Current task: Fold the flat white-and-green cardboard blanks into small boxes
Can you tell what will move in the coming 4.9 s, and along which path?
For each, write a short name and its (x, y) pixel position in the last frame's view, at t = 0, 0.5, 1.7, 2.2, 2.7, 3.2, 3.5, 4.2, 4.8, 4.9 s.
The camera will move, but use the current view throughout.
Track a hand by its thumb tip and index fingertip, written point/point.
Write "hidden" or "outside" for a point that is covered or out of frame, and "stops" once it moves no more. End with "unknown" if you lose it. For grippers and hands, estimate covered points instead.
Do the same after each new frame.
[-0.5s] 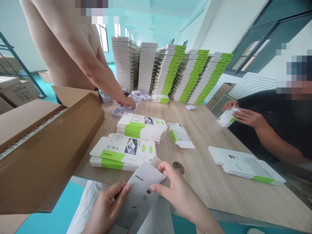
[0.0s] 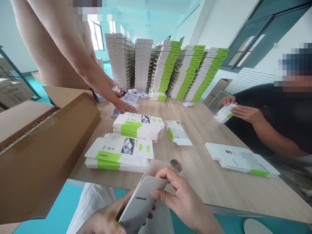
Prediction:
white-and-green cardboard box blank: (142, 201) (147, 190) (143, 204) (149, 212) (152, 232) outside outside outside outside outside
left hand: outside/(150, 202) (145, 190)/(148, 193) (135, 188)/(140, 183) (141, 195)/(147, 193) (140, 231)/(149, 222) outside outside/(142, 230) outside/(150, 224) outside/(147, 215) outside/(151, 217)
right hand: (150, 186)/(155, 186) (159, 180)/(152, 173) (153, 193)/(143, 185) (171, 177)/(163, 165) (161, 203)/(147, 190) (171, 224)/(153, 214) (175, 233)/(152, 222) (169, 220)/(160, 209) (170, 218)/(160, 200) (164, 232)/(156, 208)

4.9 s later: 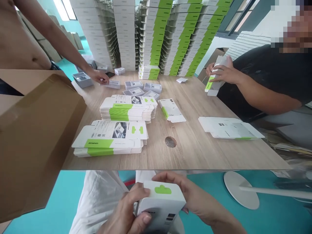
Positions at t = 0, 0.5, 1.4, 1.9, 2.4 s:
white-and-green cardboard box blank: (160, 208) (160, 211) (158, 215) (161, 220) (159, 212)
left hand: (145, 218)/(147, 192) (143, 212)/(148, 197) (144, 228)/(151, 215) outside/(153, 225) outside/(166, 217)
right hand: (160, 202)/(153, 182) (164, 193)/(146, 182) (152, 197)/(163, 206) (148, 199)/(175, 201) (146, 208)/(170, 195)

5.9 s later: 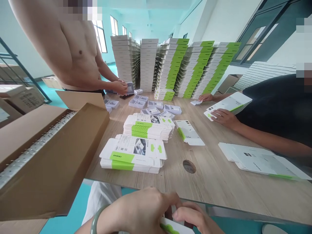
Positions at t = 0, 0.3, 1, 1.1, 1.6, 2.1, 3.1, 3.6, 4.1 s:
white-and-green cardboard box blank: (175, 227) outside outside outside outside (204, 210) (209, 192) (208, 185) (200, 172)
left hand: outside/(176, 220) outside/(179, 224) (190, 223)/outside (188, 219)/(177, 220) (163, 207)/(169, 209) (185, 183)/(193, 186) (213, 178)/(214, 173) (201, 178)/(205, 169) (183, 160)/(187, 164)

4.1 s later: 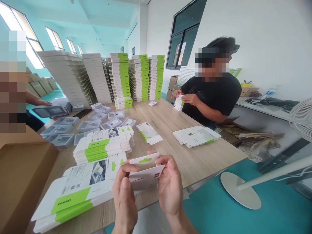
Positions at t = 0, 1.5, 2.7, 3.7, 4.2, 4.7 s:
white-and-green cardboard box blank: (146, 175) (146, 168) (148, 166) (149, 166) (149, 166) (151, 163)
left hand: (127, 172)/(136, 172) (147, 167)/(145, 163) (139, 161)/(142, 163) (153, 172)/(146, 173) (150, 173)/(143, 177) (154, 170)/(146, 168)
right hand: (167, 158)/(157, 164) (154, 153)/(159, 162) (157, 157)/(157, 168) (158, 173)/(139, 163) (151, 177)/(140, 167) (166, 162)/(162, 151)

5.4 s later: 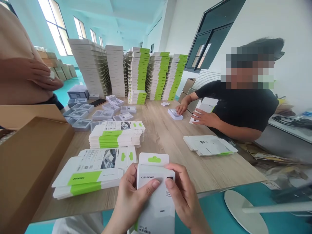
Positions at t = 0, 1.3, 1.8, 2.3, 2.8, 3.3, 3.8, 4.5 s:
white-and-green cardboard box blank: (155, 195) (167, 141) stops
white-and-green cardboard box blank: (95, 168) hidden (143, 193) (143, 197) (139, 185) (146, 187) (146, 174) (149, 179)
right hand: (170, 176)/(165, 170) (161, 174)/(157, 163) (151, 171)/(156, 174) (153, 174)/(157, 179) (150, 176)/(143, 168) (154, 178)/(147, 173) (155, 181)/(154, 165) (165, 189)/(166, 169)

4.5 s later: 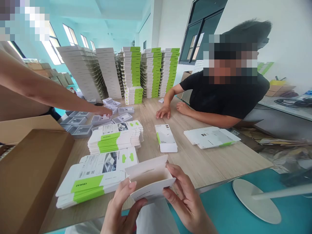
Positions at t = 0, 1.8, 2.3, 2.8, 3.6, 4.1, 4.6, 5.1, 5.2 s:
white-and-green cardboard box blank: (150, 179) (157, 212) (161, 209) (157, 201) (156, 197) (156, 193) (161, 191) (159, 186) (160, 185)
right hand: (167, 188)/(165, 168) (162, 187)/(140, 200) (165, 199)/(143, 176) unknown

